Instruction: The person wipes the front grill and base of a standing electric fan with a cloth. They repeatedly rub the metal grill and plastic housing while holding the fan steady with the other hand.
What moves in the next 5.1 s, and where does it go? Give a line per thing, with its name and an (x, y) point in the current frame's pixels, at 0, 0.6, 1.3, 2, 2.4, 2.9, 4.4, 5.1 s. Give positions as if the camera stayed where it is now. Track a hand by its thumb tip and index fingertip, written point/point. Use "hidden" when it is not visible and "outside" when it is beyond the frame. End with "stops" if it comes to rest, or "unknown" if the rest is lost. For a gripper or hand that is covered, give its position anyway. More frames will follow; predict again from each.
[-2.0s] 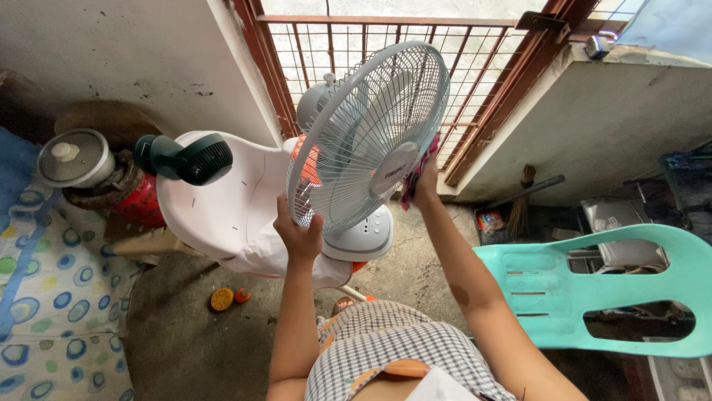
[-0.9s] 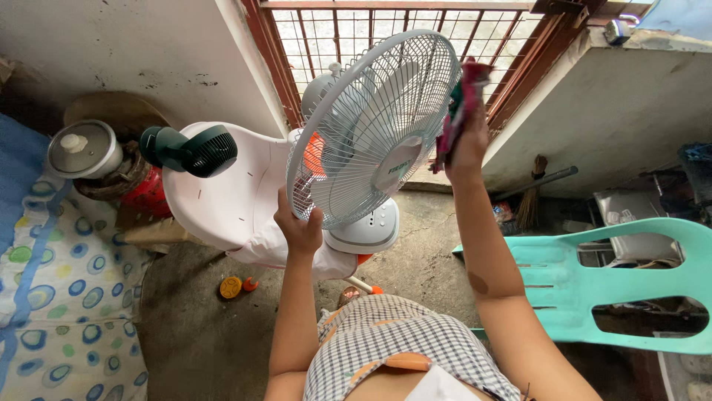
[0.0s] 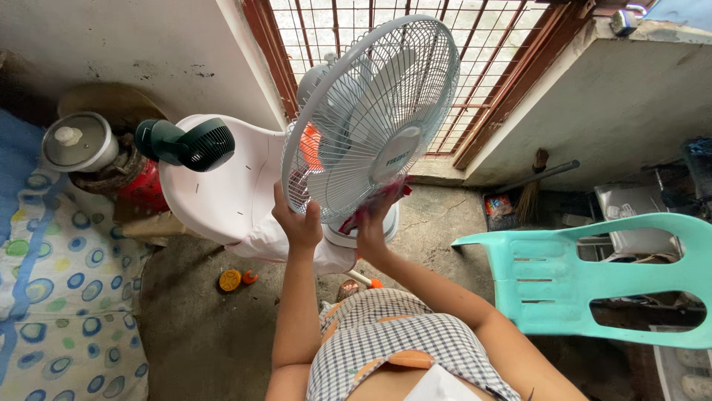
magenta and grey cloth: (373, 206) (355, 192) (329, 166) (420, 39) (426, 37) (436, 39) (346, 97) (385, 94)
left hand: (314, 203)/(301, 177) (306, 202)/(300, 175) (295, 199)/(297, 178) (285, 198)/(304, 173) (284, 197)/(304, 173) (289, 199)/(303, 170) (280, 205)/(300, 177) (286, 203)/(307, 176)
right hand: (367, 210)/(392, 187) (335, 216)/(327, 206) (303, 200)/(287, 185) (408, 55)/(399, 23) (420, 52)/(411, 19) (436, 44)/(428, 14) (328, 146)/(317, 117) (360, 136)/(348, 113)

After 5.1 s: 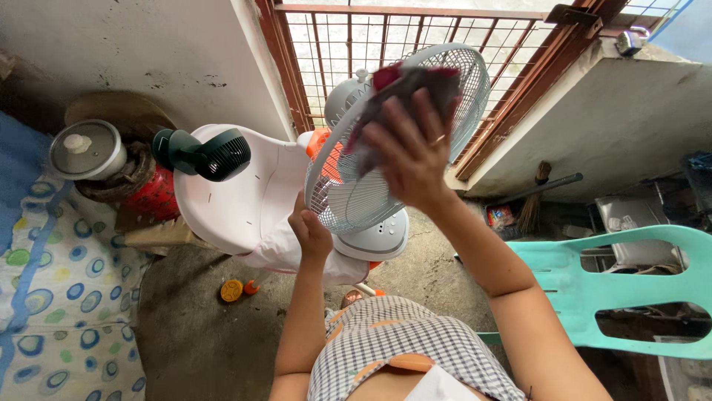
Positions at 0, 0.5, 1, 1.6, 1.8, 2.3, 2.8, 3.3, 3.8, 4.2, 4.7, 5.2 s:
magenta and grey cloth: (406, 106) (472, 68) (463, 128) (403, 207) (402, 207) (400, 219) (374, 245) (411, 223) (394, 231) (410, 220) (410, 224) (401, 229)
left hand: (304, 211)/(322, 184) (309, 212)/(320, 182) (312, 212)/(324, 185) (296, 208)/(317, 187) (298, 215)/(316, 187) (292, 215)/(312, 188) (288, 215)/(310, 187) (290, 217)/(308, 185) (300, 224)/(285, 194) (352, 216)/(293, 188) (356, 214)/(308, 185) (357, 214)/(309, 184)
right hand: (380, 146)/(370, 124) (472, 80)/(468, 46) (470, 120)/(446, 114) (417, 183)/(397, 175) (415, 182)/(395, 174) (399, 188)/(395, 184) (375, 257)/(356, 253) (391, 217)/(384, 212) (381, 234)/(370, 226) (381, 215)/(375, 203) (386, 223)/(384, 224) (384, 236)/(374, 229)

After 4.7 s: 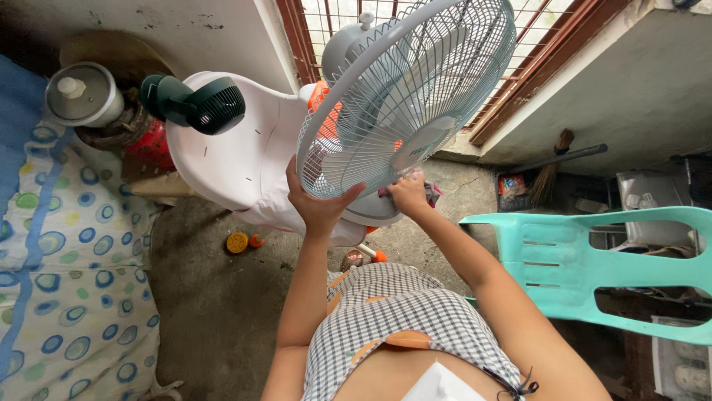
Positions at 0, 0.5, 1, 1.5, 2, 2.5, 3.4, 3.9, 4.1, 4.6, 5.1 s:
magenta and grey cloth: (419, 193) (410, 198) (420, 191) (424, 195) (415, 197) (419, 188) (450, 183) (397, 195) (405, 192) (464, 126) (404, 182)
right hand: (394, 191)/(392, 191) (391, 204)/(381, 197) (388, 184)/(384, 175) (394, 195)/(389, 188) (392, 198)/(384, 192) (386, 176)/(384, 157) (413, 183)/(423, 184) (395, 211)/(378, 196) (404, 211)/(386, 196) (489, 91)/(466, 81) (424, 151)/(398, 142)

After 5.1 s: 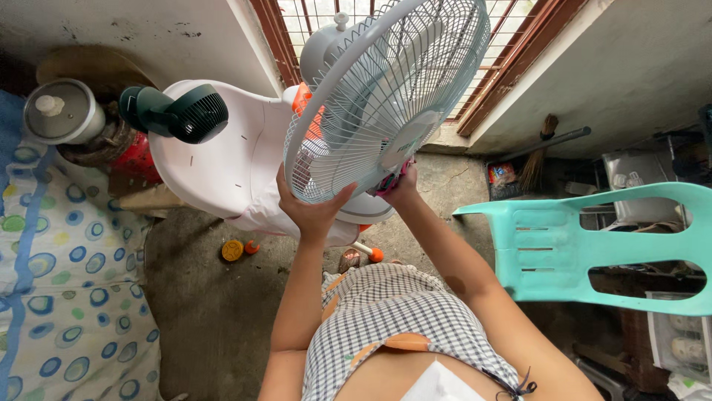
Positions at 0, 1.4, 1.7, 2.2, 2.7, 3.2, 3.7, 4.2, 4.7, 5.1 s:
magenta and grey cloth: (393, 180) (383, 185) (384, 183) (395, 176) (364, 201) (365, 208) (340, 218) (351, 209) (357, 136) (302, 115)
left hand: (353, 185)/(297, 155) (352, 184)/(294, 156) (356, 185)/(294, 159) (356, 186)/(293, 159) (353, 185)/(293, 156) (337, 193)/(292, 155) (262, 207)/(294, 158) (294, 207)/(296, 166) (347, 194)/(320, 160) (342, 195)/(320, 166)
right hand: (411, 149)/(385, 141) (398, 151)/(373, 141) (389, 144)/(364, 138) (406, 140)/(380, 128) (357, 166)/(333, 165) (364, 183)/(346, 185) (349, 198)/(331, 199) (367, 173)/(339, 182) (371, 189)/(363, 158) (288, 176)/(271, 146)

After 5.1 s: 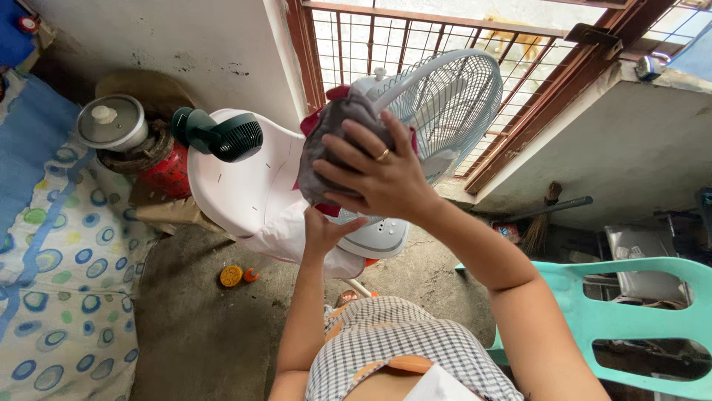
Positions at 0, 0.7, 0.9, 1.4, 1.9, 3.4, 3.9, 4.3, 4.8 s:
magenta and grey cloth: (345, 147) (398, 78) (381, 91) (366, 107) (409, 93) (405, 84) (397, 78) (409, 103) (411, 99)
white electric fan: (407, 143) (400, 143) (401, 142) (405, 144) (401, 147) (401, 147) (398, 147) stops
left hand: (363, 222)/(345, 195) (367, 218)/(351, 193) (365, 219)/(351, 191) (367, 220)/(350, 190) (367, 219)/(353, 194) (364, 221)/(348, 191) (361, 223)/(346, 192) (364, 225)/(350, 197) (324, 240)/(276, 179)
right hand: (324, 196)/(316, 169) (387, 78)/(392, 69) (358, 115)/(366, 97) (347, 142)/(351, 124) (404, 96)/(407, 71) (392, 86)/(396, 63) (386, 74)/(402, 71) (402, 125)/(394, 84) (397, 104)/(400, 79)

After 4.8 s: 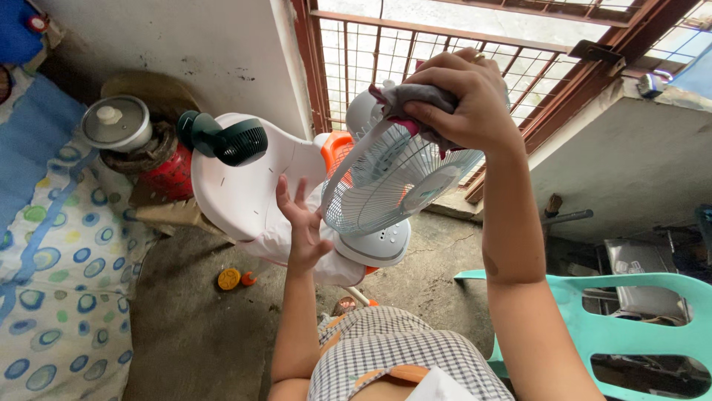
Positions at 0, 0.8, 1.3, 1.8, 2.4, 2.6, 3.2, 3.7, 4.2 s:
magenta and grey cloth: (421, 108) (413, 107) (412, 109) (412, 105) (401, 93) (407, 94) (411, 101) (400, 101) (396, 97)
white electric fan: (403, 159) (389, 164) (390, 164) (396, 160) (402, 157) (405, 157) (402, 162) (404, 162) (399, 159)
left hand: (328, 245)/(281, 182) (289, 223)/(306, 180) (310, 232)/(321, 186) (353, 227)/(307, 176) (370, 223)/(349, 189) (370, 221)/(350, 190) (373, 226)/(352, 194) (363, 230)/(346, 193) (361, 229)/(344, 197)
right hand: (406, 112)/(409, 88) (403, 110)/(411, 91) (399, 110)/(408, 90) (401, 109)/(409, 90) (394, 90)/(399, 79) (383, 144)/(385, 119) (405, 66)/(410, 76) (399, 67)/(409, 85) (392, 94)/(396, 89)

